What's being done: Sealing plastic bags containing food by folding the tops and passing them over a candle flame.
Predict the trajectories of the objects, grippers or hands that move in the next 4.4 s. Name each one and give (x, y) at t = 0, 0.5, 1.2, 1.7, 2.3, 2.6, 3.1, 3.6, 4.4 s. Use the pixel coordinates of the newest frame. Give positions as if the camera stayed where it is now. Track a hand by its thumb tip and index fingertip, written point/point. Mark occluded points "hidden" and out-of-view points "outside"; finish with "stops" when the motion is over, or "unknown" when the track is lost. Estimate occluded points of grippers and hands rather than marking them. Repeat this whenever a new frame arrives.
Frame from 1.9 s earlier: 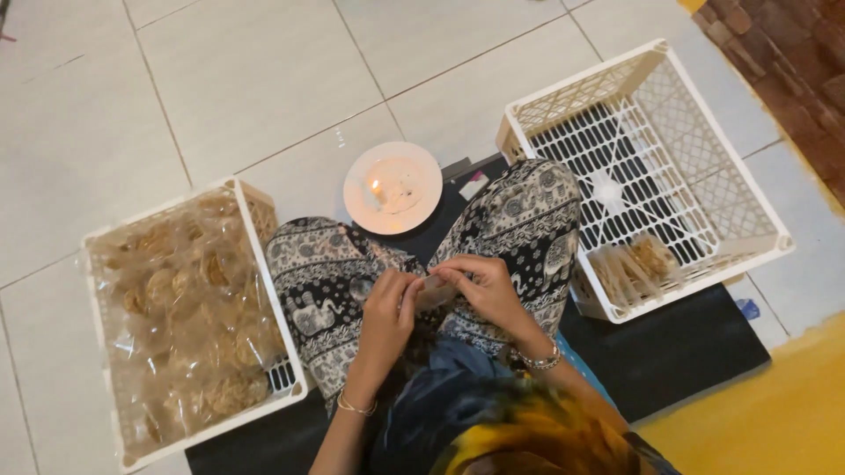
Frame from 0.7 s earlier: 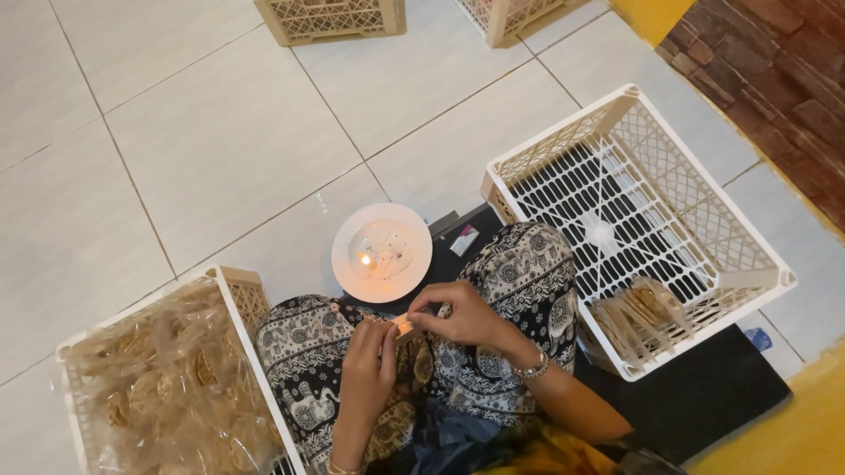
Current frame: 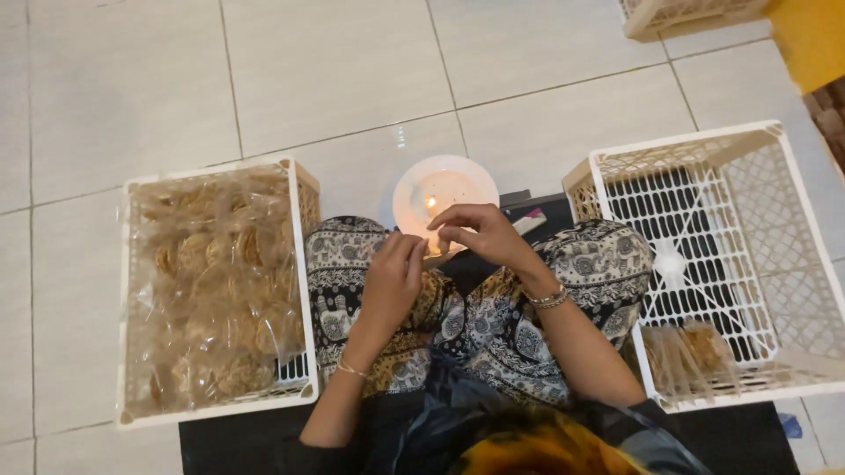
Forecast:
left hand: (421, 240)/(425, 253) (417, 231)/(425, 249) (431, 235)/(436, 254) (426, 227)/(434, 246) (426, 232)/(433, 251) (423, 233)/(429, 252) (424, 230)/(427, 237) (439, 229)/(436, 230) (436, 225)/(441, 235)
right hand: (443, 232)/(433, 232) (451, 226)/(443, 207) (447, 236)/(441, 230) (448, 234)/(446, 202) (447, 233)/(441, 226) (445, 234)/(441, 230) (447, 236)/(439, 234) (451, 229)/(449, 220) (455, 220)/(448, 214)

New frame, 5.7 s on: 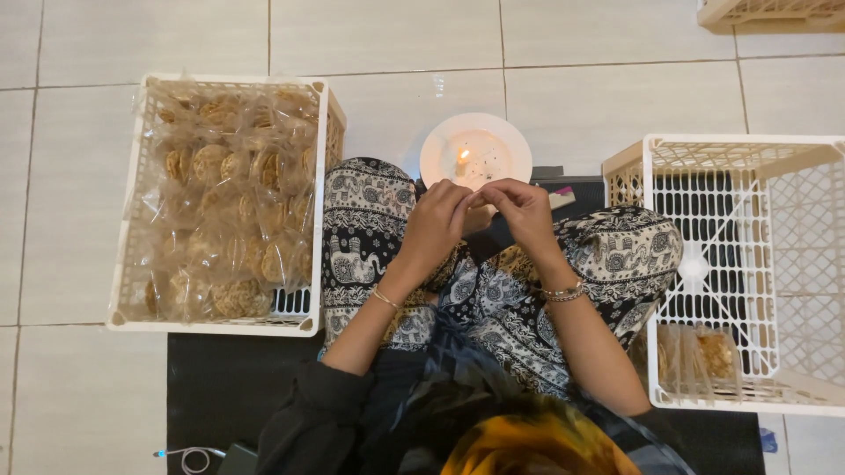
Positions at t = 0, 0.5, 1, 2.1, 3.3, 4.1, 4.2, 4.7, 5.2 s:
left hand: (469, 196)/(471, 202) (454, 199)/(455, 209) (442, 200)/(445, 206) (479, 198)/(471, 202) (456, 187)/(453, 199) (464, 197)/(462, 200) (467, 203)/(466, 206) (459, 207)/(460, 218) (452, 202)/(454, 213)

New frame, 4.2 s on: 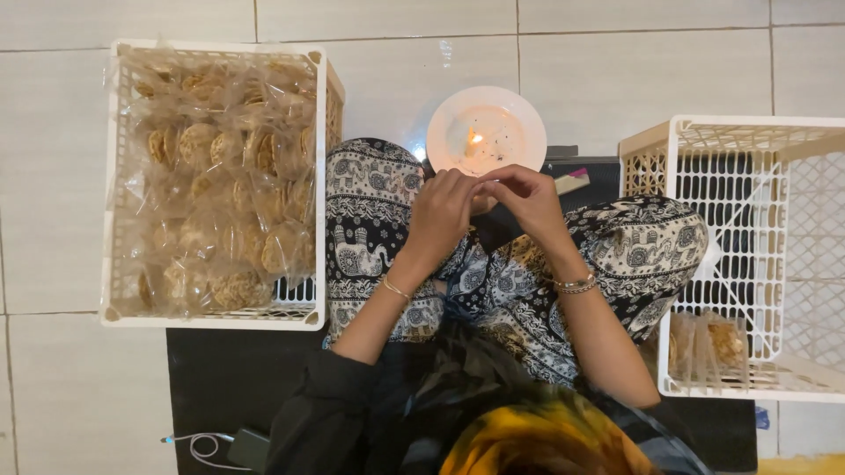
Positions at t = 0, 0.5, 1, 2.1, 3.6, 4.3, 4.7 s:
clear plastic bag of round crackers: (482, 202) (483, 209) (475, 204) (475, 219) (480, 195) stops
left hand: (478, 185)/(476, 188) (469, 192)/(469, 202) (462, 186)/(462, 197) (428, 188)/(436, 192) (436, 178)/(439, 182) stops
right hand: (483, 185)/(481, 177) (493, 179)/(487, 181) (490, 188)/(483, 187) (497, 174)/(490, 180) (483, 151)/(481, 160) stops

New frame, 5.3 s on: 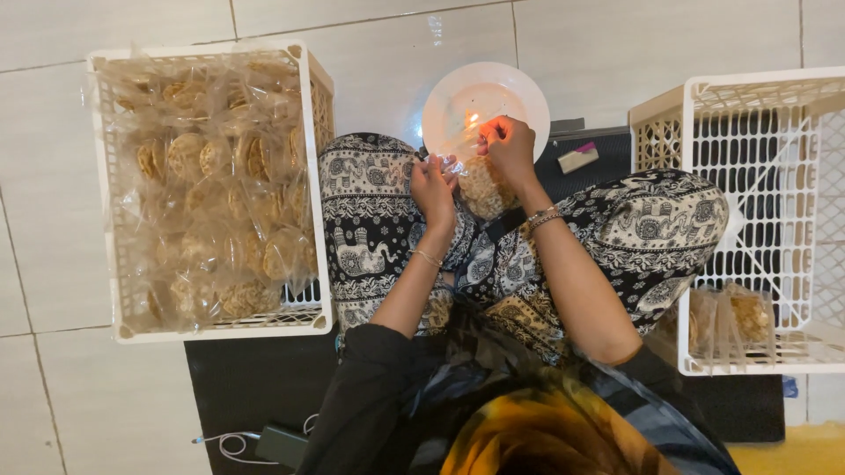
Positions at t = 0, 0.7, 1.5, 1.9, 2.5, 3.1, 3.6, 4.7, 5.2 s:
clear plastic bag of round crackers: (478, 181) (479, 188) (479, 197) (480, 198) (474, 193) (473, 179) (471, 177) stops
left hand: (429, 157)/(436, 162) (433, 164)/(441, 170) (435, 172)/(444, 178) (437, 171)/(445, 176) (432, 159)/(441, 166) (425, 149)/(434, 158) stops
right hand: (486, 132)/(480, 138) (497, 141)/(494, 145) (491, 162)/(493, 159) (487, 163)/(491, 154) (487, 151)/(487, 149) (487, 136)/(477, 144) (483, 134)/(473, 142) stops

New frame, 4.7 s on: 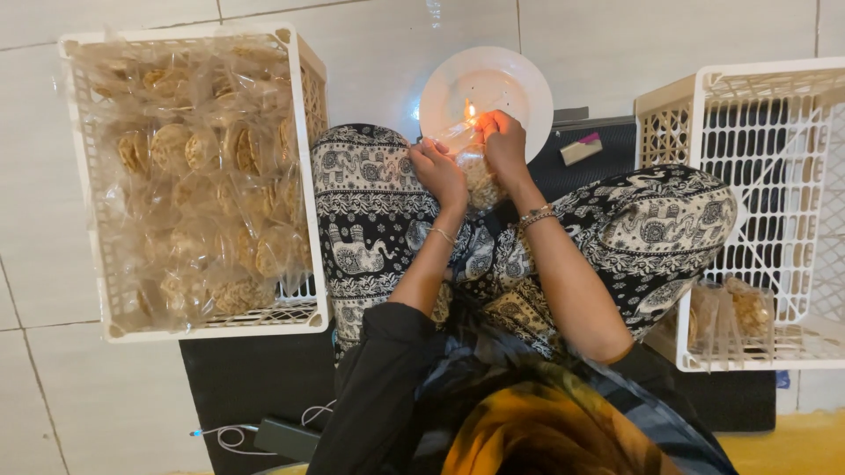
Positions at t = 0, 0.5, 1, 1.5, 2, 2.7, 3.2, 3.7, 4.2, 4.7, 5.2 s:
clear plastic bag of round crackers: (475, 168) (475, 164) (475, 162) (476, 162) (475, 164) (479, 166) (483, 169) (482, 174) (481, 180) (481, 183) (481, 188)
left hand: (423, 138)/(437, 149) (426, 137)/(438, 146) (423, 137)/(437, 147) (423, 137)/(437, 146) (424, 136)/(437, 146) (430, 132)/(441, 139) (432, 136)/(442, 144) (436, 140)/(450, 151) (438, 143)/(449, 153) (441, 146)/(454, 159) (440, 147)/(453, 161)
right hand: (486, 119)/(477, 129) (490, 119)/(479, 129) (486, 119)/(477, 132) (482, 119)/(475, 128) (486, 118)/(478, 128) (497, 116)/(486, 124) (502, 120)/(494, 114) (501, 117)/(499, 128) (488, 133)/(495, 129) (487, 139)/(494, 139) (486, 144)/(487, 142)

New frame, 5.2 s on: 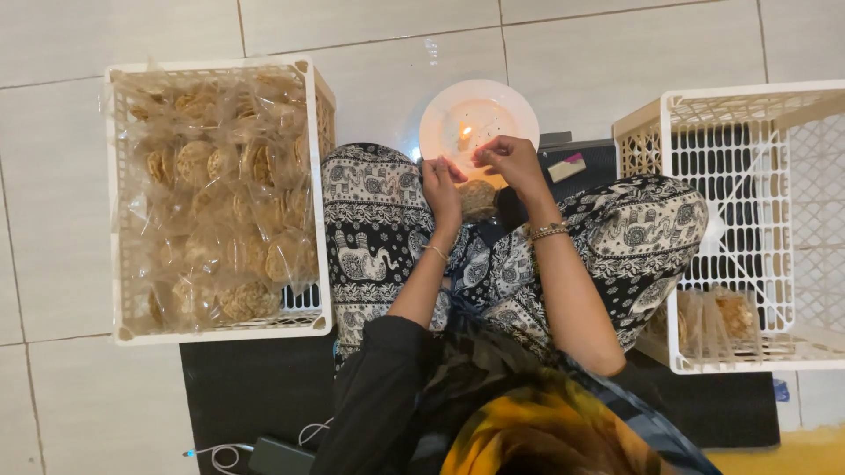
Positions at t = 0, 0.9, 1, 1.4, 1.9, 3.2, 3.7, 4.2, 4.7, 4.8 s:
clear plastic bag of round crackers: (475, 193) (476, 184) (475, 184) (468, 175) stops
left hand: (437, 156)/(449, 169) (428, 146)/(437, 155) (427, 146)/(437, 156) (428, 143)/(437, 156) (428, 142)/(438, 155) stops
right hand: (479, 152)/(480, 151) (490, 134)/(481, 144) stops

